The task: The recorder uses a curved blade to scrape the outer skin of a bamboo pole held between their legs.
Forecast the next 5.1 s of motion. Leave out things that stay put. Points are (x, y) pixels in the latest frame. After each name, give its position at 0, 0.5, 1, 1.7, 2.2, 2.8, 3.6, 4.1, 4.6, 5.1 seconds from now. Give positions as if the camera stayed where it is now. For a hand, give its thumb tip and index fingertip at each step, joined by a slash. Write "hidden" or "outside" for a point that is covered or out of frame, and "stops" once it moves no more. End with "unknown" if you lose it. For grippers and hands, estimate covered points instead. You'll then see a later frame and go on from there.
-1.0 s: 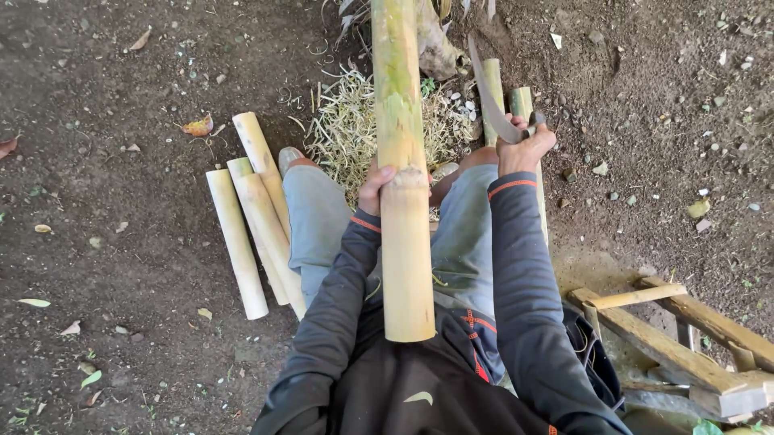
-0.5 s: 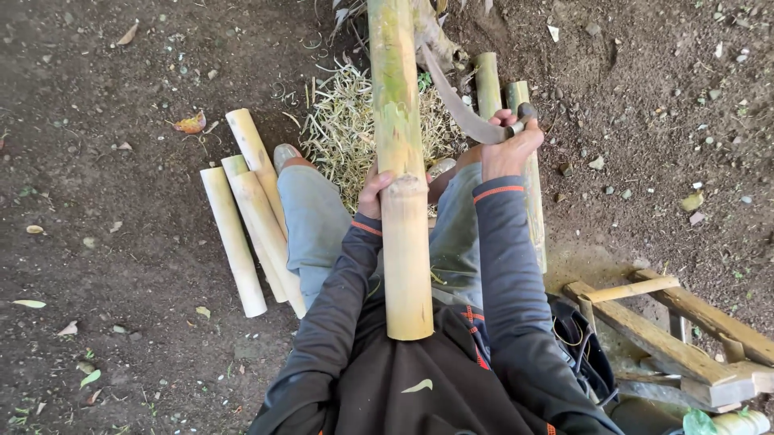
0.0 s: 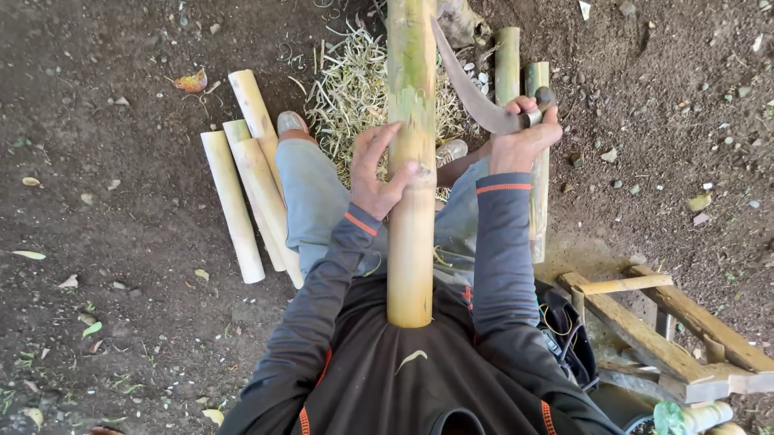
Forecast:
long partly peeled bamboo pole: (411, 147) (403, 154) (403, 154) (403, 154) (406, 174) (413, 174) stops
curved blade with dark handle: (486, 111) (465, 143) (440, 168) (430, 191) (440, 184) (435, 57) (428, 33) (441, 148) (440, 142) (424, 64)
left hand: (411, 165)/(391, 122) (352, 90)/(343, 111) (382, 146)/(382, 139) (366, 167)/(371, 159) (382, 162)/(381, 174) (398, 51)/(391, 43) (393, 32)/(385, 28) (402, 145)/(396, 146) (402, 142)/(398, 136) (383, 68)/(379, 58)
right hand: (557, 107)/(545, 91) (548, 108)/(529, 105) (504, 102)/(481, 110) (493, 127)/(472, 137) (436, 193)/(441, 172) (439, 76)/(462, 48) (428, 47)/(450, 18) (440, 159)/(460, 134) (445, 157)/(470, 131) (434, 80)/(459, 55)

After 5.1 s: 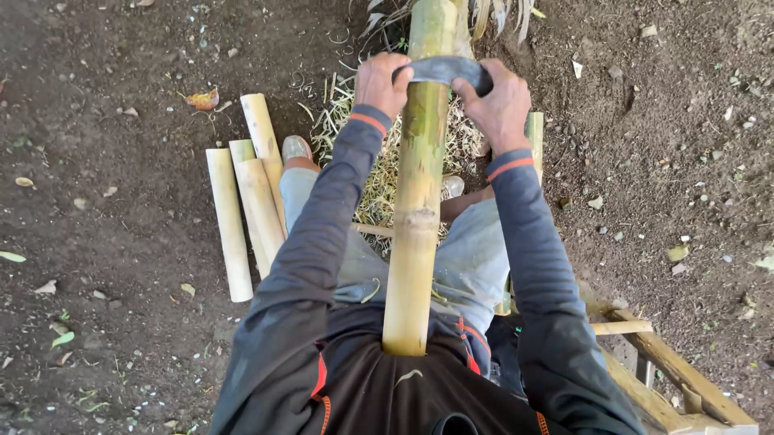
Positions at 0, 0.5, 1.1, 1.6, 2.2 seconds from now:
curved blade with dark handle: (447, 69) (452, 43) (443, 157) (453, 40) (451, 131)
left hand: (409, 69)/(407, 60) (412, 46)/(406, 40) (401, 163)/(396, 161) (417, 46)/(416, 33) (414, 137)/(411, 128)
right hand: (455, 83)/(479, 64) (450, 55)/(478, 37) (441, 168)/(462, 149) (450, 53)/(476, 40) (446, 139)/(470, 124)

